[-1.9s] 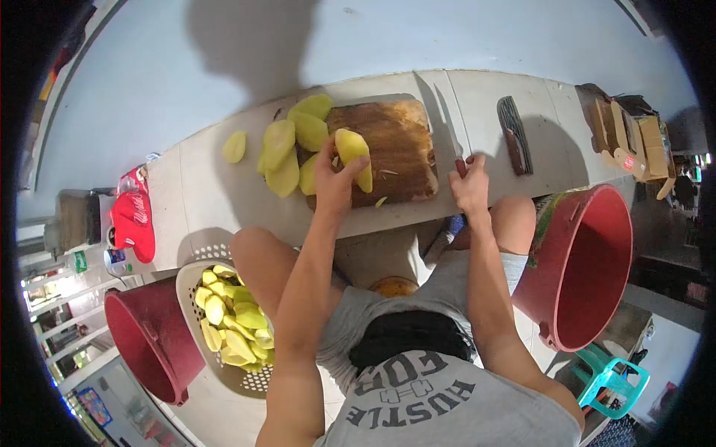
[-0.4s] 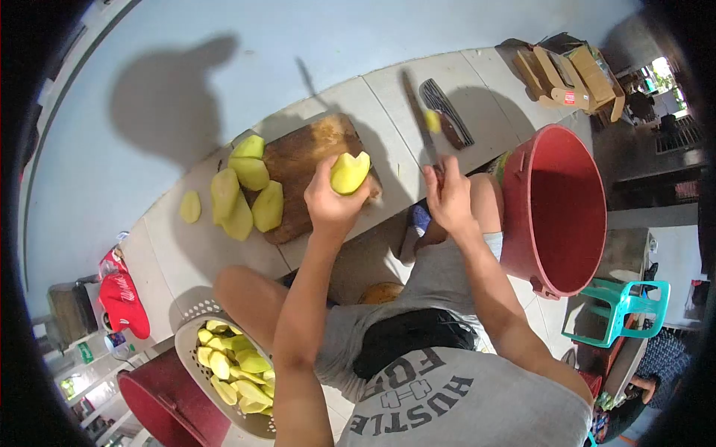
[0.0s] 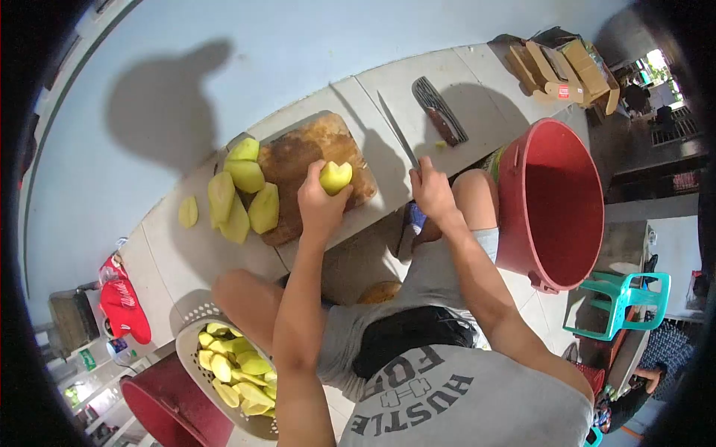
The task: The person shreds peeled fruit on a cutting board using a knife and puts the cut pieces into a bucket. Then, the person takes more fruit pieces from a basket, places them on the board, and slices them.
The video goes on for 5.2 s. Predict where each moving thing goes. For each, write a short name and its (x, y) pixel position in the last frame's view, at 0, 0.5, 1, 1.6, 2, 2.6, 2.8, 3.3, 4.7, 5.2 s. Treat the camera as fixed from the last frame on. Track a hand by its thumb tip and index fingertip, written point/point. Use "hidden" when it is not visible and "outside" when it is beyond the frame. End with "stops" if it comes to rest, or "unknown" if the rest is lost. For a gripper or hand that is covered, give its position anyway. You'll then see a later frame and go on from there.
kitchen knife with reddish-brown handle: (402, 139) (353, 195) (347, 215) (333, 198) (329, 199) (321, 193) (321, 190) (325, 194) (321, 197) (331, 203)
peeled green fruit piece: (336, 177) (303, 178) (260, 183) (311, 190) (313, 196) (313, 193) stops
left hand: (349, 188)/(327, 166) (307, 176)/(287, 177) (259, 190)/(235, 191) (325, 203)/(307, 197) (324, 213)/(308, 200) (321, 204)/(308, 192) (321, 203)/(307, 191) (322, 199)/(308, 185) (324, 203)/(311, 186) (325, 204)/(311, 184)
right hand: (413, 174)/(422, 170) (366, 227)/(371, 218) (360, 234)/(365, 225) (351, 225)/(353, 215) (356, 230)/(357, 219) (350, 223)/(352, 213) (350, 219)/(350, 211) (357, 221)/(355, 212) (355, 221)/(353, 211) (371, 231)/(369, 221)

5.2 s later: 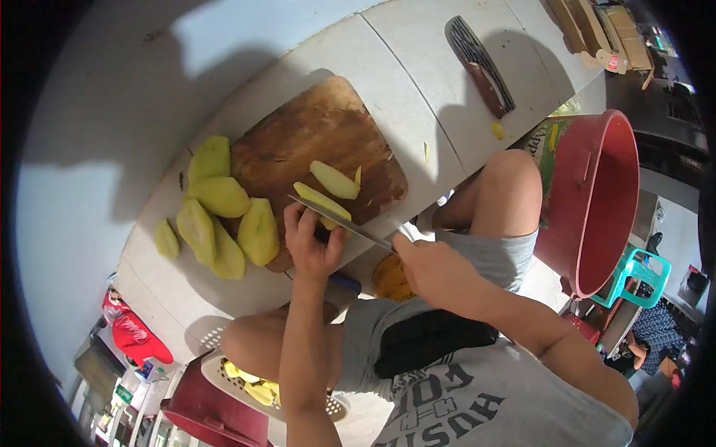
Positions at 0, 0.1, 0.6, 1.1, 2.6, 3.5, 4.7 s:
kitchen knife with reddish-brown handle: (350, 226) (347, 222) (337, 221) (337, 217) (334, 208) (381, 212) (371, 248)
peeled green fruit piece: (322, 207) (323, 207) (323, 208) (323, 209) (329, 214) (333, 215) (297, 234)
left hand: (341, 227)/(317, 202) (341, 226)/(319, 203) (343, 226)/(319, 205) (343, 227)/(320, 206) (342, 226)/(322, 209) (353, 215)/(325, 202) (300, 246)/(281, 232)
right hand: (409, 264)/(406, 252) (404, 259)/(401, 247) (396, 260)/(395, 246) (391, 252)/(389, 239) (381, 243)/(382, 232) (412, 248)/(418, 237) (407, 279)/(416, 269)

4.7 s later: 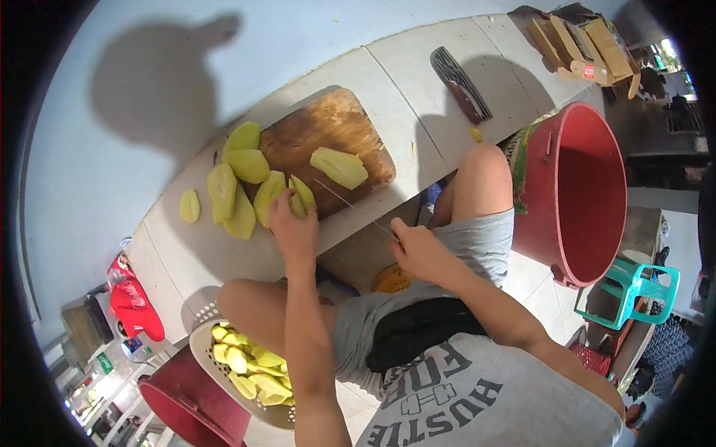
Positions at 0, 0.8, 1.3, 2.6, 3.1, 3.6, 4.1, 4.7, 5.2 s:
kitchen knife with reddish-brown handle: (360, 211) (391, 171) (392, 177) (368, 191) (349, 177) (345, 175) (353, 181) (345, 179) (342, 179)
bunch of thin-cut fruit slices: (339, 168) (347, 169) (345, 182) (340, 180) stops
left hand: (304, 207)/(290, 191) (362, 176)/(349, 150) (364, 195)/(361, 172) (345, 204)/(347, 186) stops
right hand: (391, 242)/(399, 234) (410, 207)/(418, 201) (412, 210)/(420, 203) (398, 224)/(396, 215) (395, 203)/(393, 194) (394, 199)/(390, 193) (401, 205)/(397, 197) (387, 199)/(383, 192) (390, 201)/(386, 194)

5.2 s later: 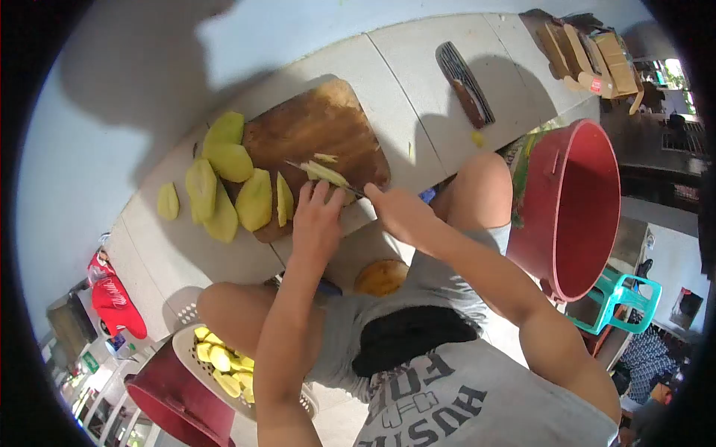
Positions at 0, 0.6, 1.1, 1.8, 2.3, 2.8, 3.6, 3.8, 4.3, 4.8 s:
kitchen knife with reddish-brown handle: (333, 182) (344, 191) (343, 192) (335, 192) (343, 195) (337, 192) (341, 171) (353, 152) (343, 183) (335, 192)
bunch of thin-cut fruit slices: (329, 180) (333, 187) (333, 184) (333, 180) (337, 183) (333, 181) (336, 161) (326, 165) stops
left hand: (332, 208)/(340, 186) (331, 213)/(340, 193) (330, 212)/(339, 195) (329, 212)/(338, 194) (332, 216)/(338, 200) (332, 216)/(337, 196) (336, 213)/(333, 193) (335, 210)/(329, 191) (333, 213)/(329, 198) (329, 214)/(327, 200)
right hand: (384, 209)/(380, 201) (397, 216)/(392, 207) (393, 218)/(388, 209) (383, 213)/(382, 208) (388, 220)/(387, 215) (377, 214)/(379, 212) (367, 189)/(366, 181) (370, 186)/(375, 176) (373, 206)/(379, 201) (368, 212)/(371, 209)

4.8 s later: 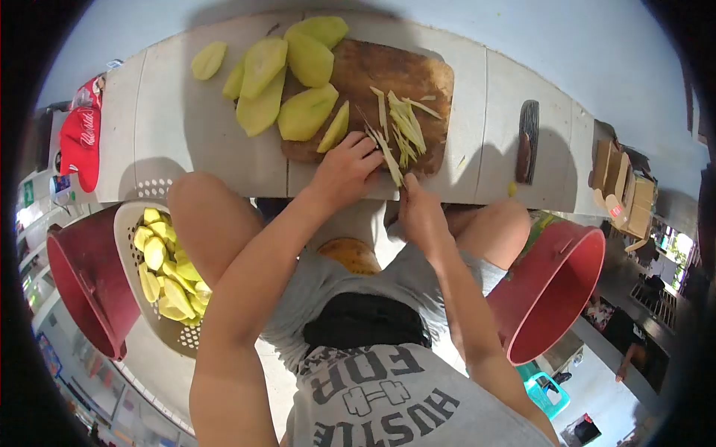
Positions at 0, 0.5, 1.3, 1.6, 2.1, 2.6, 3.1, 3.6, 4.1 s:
kitchen knife with reddish-brown handle: (385, 154) (382, 144) (385, 146) (381, 148) (442, 108) (426, 121) (434, 119) (445, 141) (460, 138)
left hand: (374, 170)/(384, 156) (373, 170)/(382, 158) (370, 167)/(378, 156) (366, 167)/(375, 158) (386, 146)/(392, 131) (385, 177)/(380, 161) (401, 147)/(411, 114) (401, 139)/(447, 113) (349, 139)/(350, 99)
right hand: (403, 191)/(407, 189) (397, 185)/(401, 181) (401, 190)/(407, 187) (393, 191)/(396, 186) (437, 166)/(442, 162) (434, 166)/(442, 161) (452, 167)/(462, 154) (463, 178)/(471, 168) (467, 188)/(476, 176)

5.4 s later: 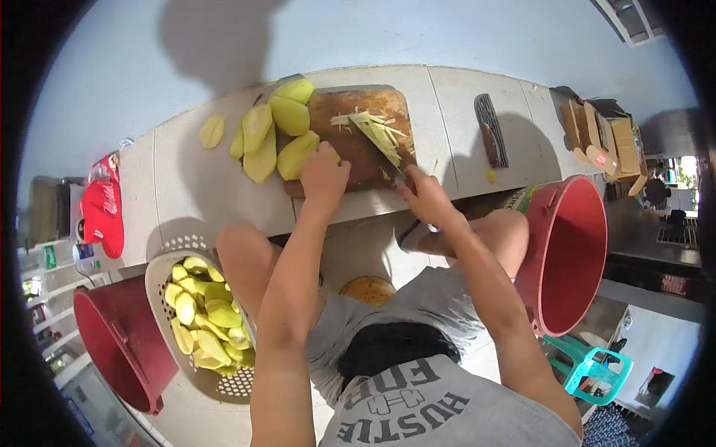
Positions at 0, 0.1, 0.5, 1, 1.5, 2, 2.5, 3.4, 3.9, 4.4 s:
kitchen knife with reddish-brown handle: (383, 153) (377, 154) (365, 169) (357, 177) (359, 180) (349, 169) (348, 178) (348, 168) (369, 167) (377, 175)
peeled green fruit piece: (336, 160) (335, 154) (343, 166) (343, 166) (343, 170) (341, 172) (343, 173) (343, 174) (343, 170) (354, 167)
left hand: (343, 164)/(326, 145) (344, 158)/(325, 143) (343, 170)/(335, 160) (344, 180)/(344, 163) (341, 176)/(343, 162) (340, 176)/(342, 162) (341, 177)/(343, 162) (342, 174)/(342, 158) (348, 169)/(345, 155) (356, 178)/(374, 166)
right hand: (402, 184)/(407, 176) (398, 191)/(403, 181) (387, 202)/(391, 192) (387, 220)/(388, 203) (386, 228)/(387, 211) (369, 213)/(372, 202) (372, 227)/(374, 213) (363, 210)/(367, 199) (393, 206)/(396, 197) (407, 208)/(407, 192)

